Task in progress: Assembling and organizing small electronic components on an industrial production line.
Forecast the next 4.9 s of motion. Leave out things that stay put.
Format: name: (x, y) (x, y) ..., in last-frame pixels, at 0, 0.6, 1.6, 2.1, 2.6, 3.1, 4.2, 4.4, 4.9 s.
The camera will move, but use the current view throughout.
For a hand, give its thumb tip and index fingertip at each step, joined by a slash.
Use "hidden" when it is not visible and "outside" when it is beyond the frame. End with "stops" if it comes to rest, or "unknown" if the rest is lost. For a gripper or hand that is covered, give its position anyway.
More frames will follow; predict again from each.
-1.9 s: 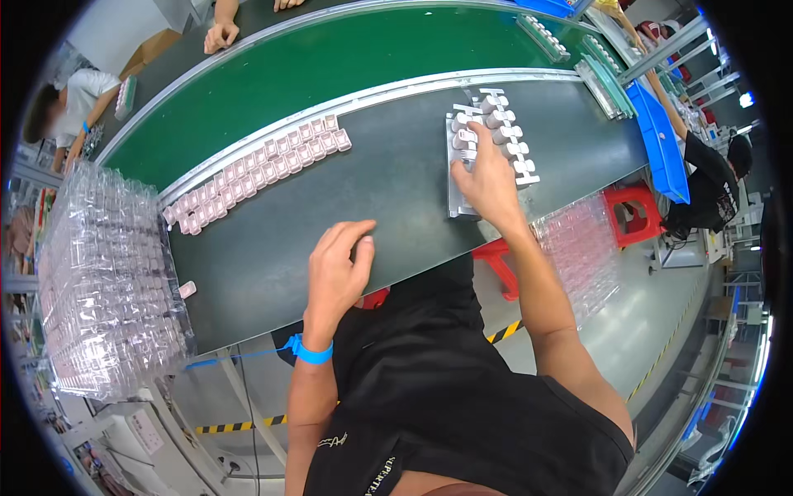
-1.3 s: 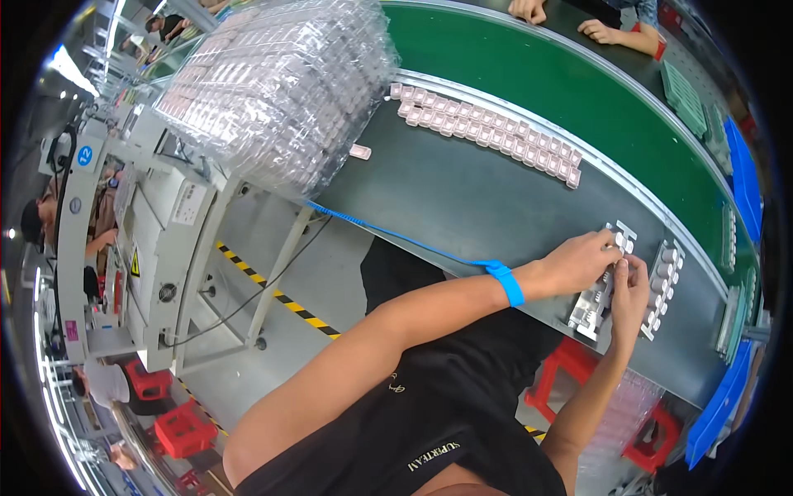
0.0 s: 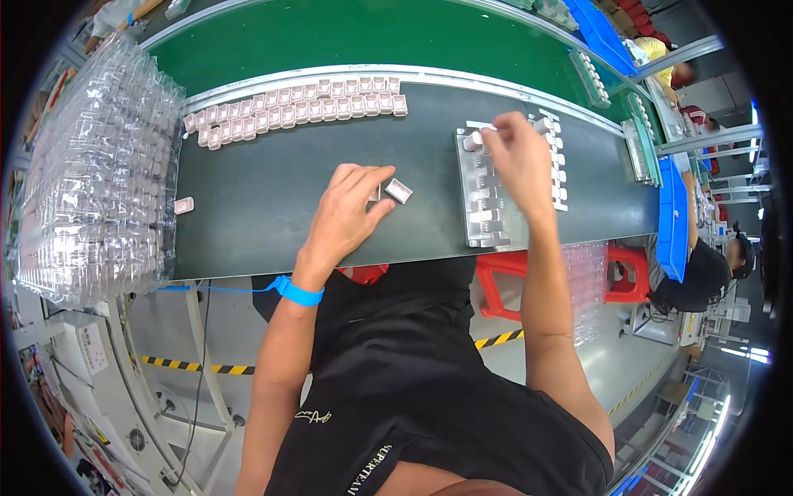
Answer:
small pink plastic housing: (398, 191) (397, 193) (397, 192) (411, 186) (101, 95) hidden hidden hidden hidden
small pink plastic housing: (374, 192) hidden (375, 202) (402, 197) (114, 105) hidden hidden hidden hidden
left hand: (388, 205)/(389, 170) (400, 204)/(407, 185) (376, 207)/(385, 169) (359, 191)/(363, 153) (369, 177)/(362, 148) (398, 176)/(394, 154) (360, 190)/(366, 174) (353, 195)/(363, 182) (447, 148)/(460, 133)
right hand: (482, 130)/(494, 125) (492, 133)/(495, 137) (395, 195)/(398, 187) (408, 188)/(416, 183) (97, 102)/(112, 80) (31, 191)/(34, 171) (424, 20)/(437, 11) (544, 131)/(547, 127) (557, 183)/(562, 183)

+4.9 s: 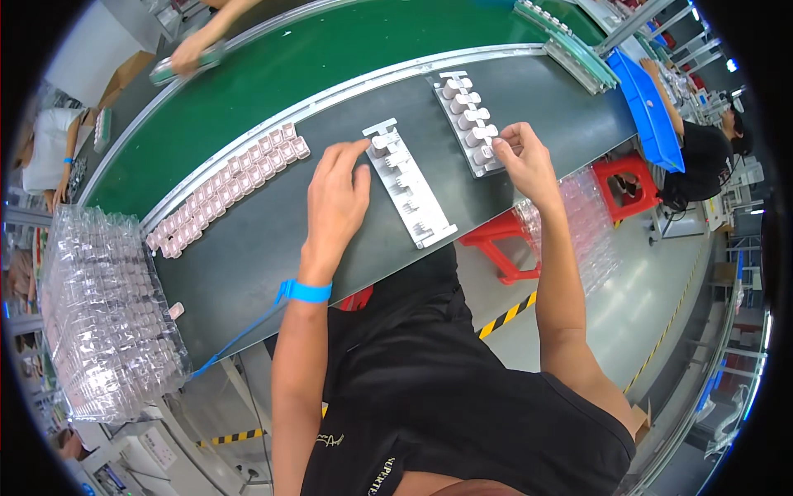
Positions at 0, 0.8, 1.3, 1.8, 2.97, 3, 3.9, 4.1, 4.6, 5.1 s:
small pink plastic housing: (378, 146) (348, 174) (337, 232) hidden hidden hidden hidden hidden hidden (304, 267)
small pink plastic housing: hidden hidden (355, 225) (361, 226) (357, 230) (356, 231) (354, 234) (353, 237) (324, 255) (318, 246)
small pink plastic housing: (483, 154) (483, 154) (483, 154) (485, 154) (364, 213) (364, 213) (369, 219) (365, 224) (334, 243) (334, 243)
left hand: (361, 165)/(366, 144) (344, 179)/(344, 163) (330, 236)/(335, 211) (364, 239)/(357, 211) (358, 244)/(353, 214) (359, 245)/(353, 214) (370, 234)/(360, 209) (367, 239)/(358, 214) (332, 265)/(317, 228) (317, 277)/(305, 246)
right hand: (497, 138)/(506, 134) (519, 138)/(512, 128) (360, 215)/(349, 212) (495, 150)/(491, 136) (391, 171)/(394, 163) (403, 156)/(406, 149) (438, 191)/(438, 184) (446, 182)/(449, 178) (355, 247)/(352, 234) (357, 234)/(352, 218)

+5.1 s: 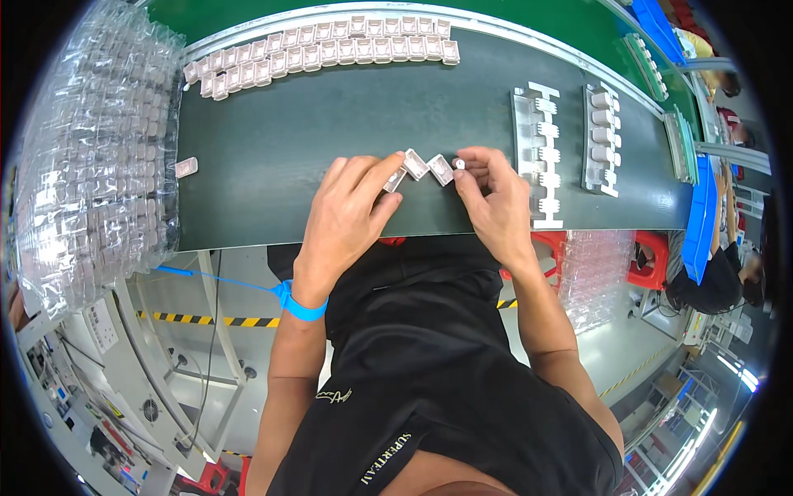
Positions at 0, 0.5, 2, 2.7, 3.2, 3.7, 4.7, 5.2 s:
small white stick: (460, 164) (457, 166) (471, 159) (442, 171) hidden hidden hidden hidden
left hand: (390, 196)/(402, 157) (407, 189)/(413, 144) (417, 197)/(420, 151) (430, 184)/(428, 159) (436, 187)/(427, 161) (436, 183)/(425, 165) (431, 183)/(426, 163) (429, 180)/(422, 162)
right hand: (458, 172)/(461, 154) (455, 175)/(460, 157) (478, 160)/(473, 151) (449, 174)/(447, 163) (451, 169)/(451, 165) (447, 165)/(447, 164) (471, 189)/(452, 170) (481, 174)/(450, 163)

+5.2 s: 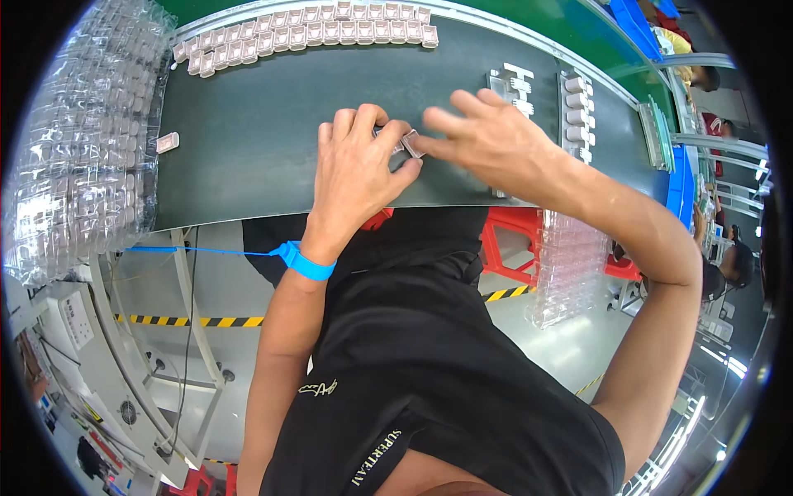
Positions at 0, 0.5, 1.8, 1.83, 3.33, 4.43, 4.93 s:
metal jig with white clips: (511, 99) (511, 99) (511, 99) (511, 99) (640, 111) (645, 132) (645, 132)
small pink plastic housing: (413, 144) (414, 143) (405, 144) (407, 143) hidden (413, 138) (371, 87)
left hand: (408, 156)/(402, 138) (409, 157)/(405, 138) (396, 156)/(398, 128) (397, 156)/(398, 128) (380, 162)/(383, 121) (375, 158)/(391, 116) (360, 152)/(381, 119)
right hand: (460, 149)/(429, 139) (462, 157)/(426, 146) (496, 126)/(512, 91) (496, 129)/(520, 94) (638, 116)/(648, 110) (412, 148)/(411, 122) (401, 143)/(408, 136)

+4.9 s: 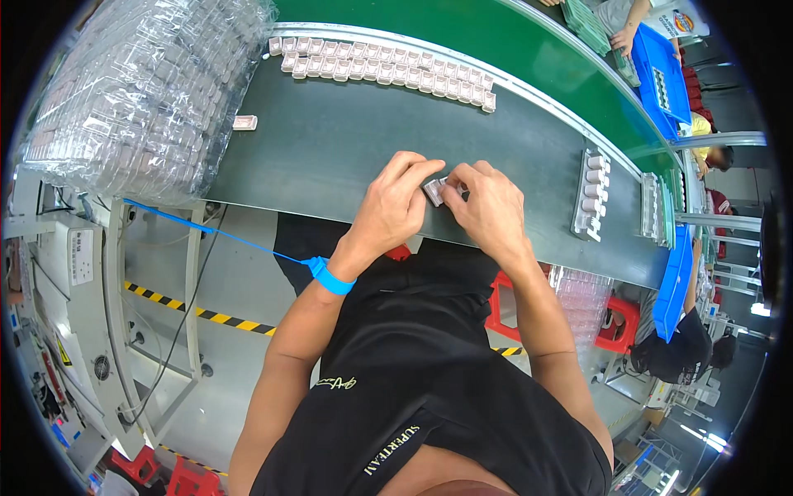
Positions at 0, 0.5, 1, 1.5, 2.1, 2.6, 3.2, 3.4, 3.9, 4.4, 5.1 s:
metal jig with white clips: (592, 195) (592, 195) (592, 195) (592, 195) (592, 195) (592, 195) (592, 195) (592, 195) (592, 195) (580, 193) (566, 197)
small pink plastic housing: (434, 192) (452, 194) (387, 19) hidden hidden hidden hidden hidden hidden hidden hidden
small pink plastic housing: (445, 187) (422, 116) (376, 4) hidden hidden hidden hidden hidden hidden hidden hidden
small pink plastic housing: (442, 137) (413, 68) outside hidden hidden hidden hidden hidden hidden hidden hidden
left hand: (415, 189)/(439, 165) (426, 190)/(443, 166) (414, 170)/(425, 143) (429, 176)/(437, 148) (437, 180)/(444, 156) (439, 178)/(444, 157) (430, 182)/(435, 163) (412, 178)/(422, 158) (407, 188)/(419, 178) (479, 200)/(491, 187) (538, 217)/(546, 203)
right hand: (448, 189)/(454, 185) (460, 185)/(468, 184) (381, 1)/(397, 2) unknown

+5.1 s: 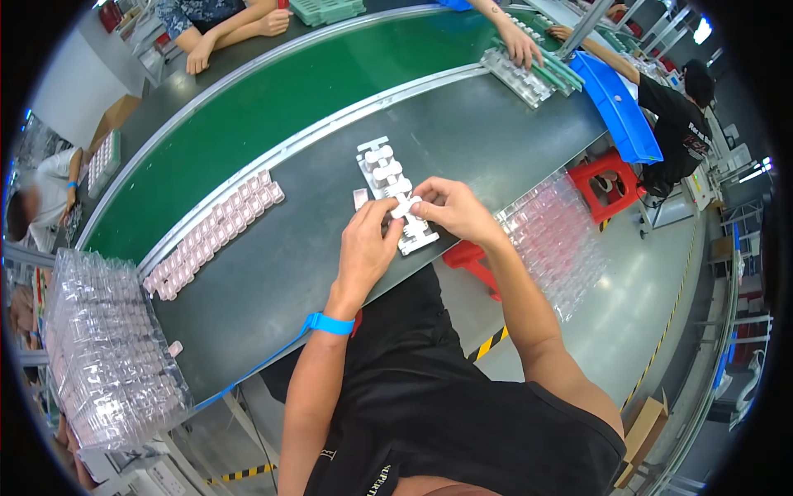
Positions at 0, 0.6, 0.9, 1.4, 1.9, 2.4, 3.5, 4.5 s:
small pink plastic housing: (361, 198) (361, 198) (358, 214) (353, 238) (349, 261) (329, 257) stops
small pink plastic housing: (399, 210) (322, 265) (321, 267) (342, 261) hidden hidden hidden hidden
small pink plastic housing: hidden (343, 262) (340, 262) (353, 256) (329, 270) (326, 270) (332, 263) (330, 263)
left hand: (398, 221)/(394, 203) (306, 266)/(312, 250) (324, 277)/(322, 247) (345, 272)/(338, 246) (328, 280)/(324, 253) (336, 280)/(319, 248) (343, 272)/(320, 252) (339, 268)/(325, 253)
right hand: (413, 205)/(415, 198) (347, 259)/(337, 245) (367, 216)/(350, 196) (365, 256)/(337, 238) (363, 265)/(341, 252) (340, 249)/(340, 234) (340, 249)/(327, 237) (399, 166)/(395, 153)

